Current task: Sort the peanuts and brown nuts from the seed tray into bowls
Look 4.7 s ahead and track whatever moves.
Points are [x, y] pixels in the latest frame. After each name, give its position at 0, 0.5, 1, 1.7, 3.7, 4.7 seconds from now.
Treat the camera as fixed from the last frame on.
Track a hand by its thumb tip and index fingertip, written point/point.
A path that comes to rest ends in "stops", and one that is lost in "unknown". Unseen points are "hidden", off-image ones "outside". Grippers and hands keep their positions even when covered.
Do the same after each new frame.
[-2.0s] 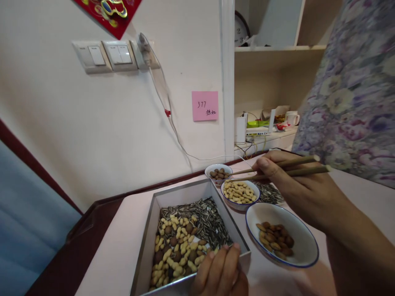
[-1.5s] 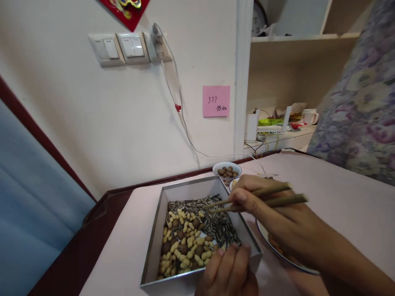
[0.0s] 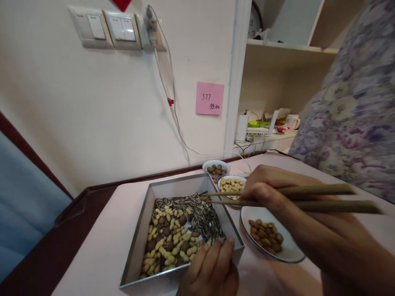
pair of wooden chopsticks: [284, 199] [290, 221] [206, 212] [208, 207] [238, 218] [199, 223]
right hand: [253, 185]/[248, 207] [300, 234]/[282, 233] [194, 204]/[206, 221] [193, 200]/[202, 215] [223, 213]/[215, 218] [184, 217]/[193, 233]

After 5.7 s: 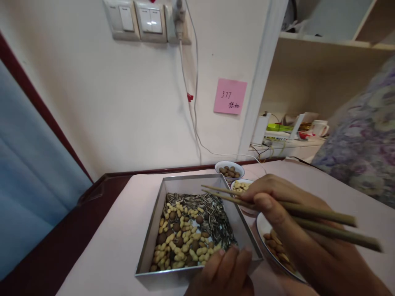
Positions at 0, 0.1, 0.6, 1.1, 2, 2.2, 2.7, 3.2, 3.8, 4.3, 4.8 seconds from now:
pair of wooden chopsticks: [284, 210] [248, 216] [214, 219] [224, 214] [281, 198] [237, 212] [223, 214] [277, 199] [252, 202] [222, 210] [233, 205]
right hand: [252, 195]/[243, 204] [230, 205]/[230, 224] [202, 211]/[209, 227] [210, 203]/[219, 223] [257, 183]/[255, 200] [220, 200]/[230, 220] [208, 206]/[214, 221] [256, 183]/[257, 204] [235, 190]/[239, 210] [210, 200]/[217, 216] [224, 194]/[237, 215]

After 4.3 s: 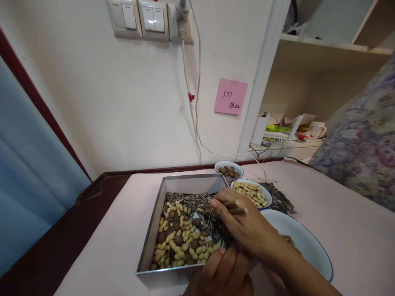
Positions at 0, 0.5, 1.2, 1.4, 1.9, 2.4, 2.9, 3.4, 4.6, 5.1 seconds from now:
pair of wooden chopsticks: [223, 209] [235, 204] [238, 204] [309, 193] [283, 184] [271, 179] [266, 181] [277, 182] [223, 215] [223, 211]
peanut in shell: hidden hidden [205, 203] [231, 177] hidden hidden hidden hidden hidden hidden
left hand: [247, 270]/[243, 271] [247, 270]/[243, 271] [247, 269]/[242, 270] [248, 268]/[244, 269] [250, 269]/[245, 268] [250, 270]/[244, 268] [249, 266]/[245, 263] [250, 269]/[245, 266] [249, 271]/[245, 270] [245, 267]/[238, 260]
right hand: [212, 199]/[218, 215] [226, 193]/[238, 214] [226, 192]/[236, 214] [283, 175]/[272, 187] [266, 173]/[270, 189] [261, 169]/[264, 184] [257, 171]/[260, 185] [261, 172]/[265, 187] [213, 204]/[222, 222] [211, 200]/[218, 218]

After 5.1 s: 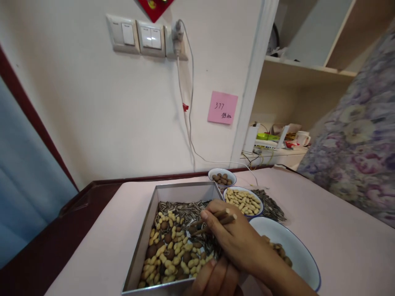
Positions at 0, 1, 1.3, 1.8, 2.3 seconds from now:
pair of wooden chopsticks: [215, 221] [227, 216] [219, 213] [214, 221] [217, 220]
left hand: [237, 280]/[230, 273] [241, 291]/[237, 292] [239, 284]/[236, 292] [240, 287]/[237, 295] [244, 285]/[240, 278]
right hand: [202, 209]/[210, 228] [211, 209]/[223, 227] [209, 203]/[217, 220] [206, 204]/[213, 223] [211, 206]/[221, 225]

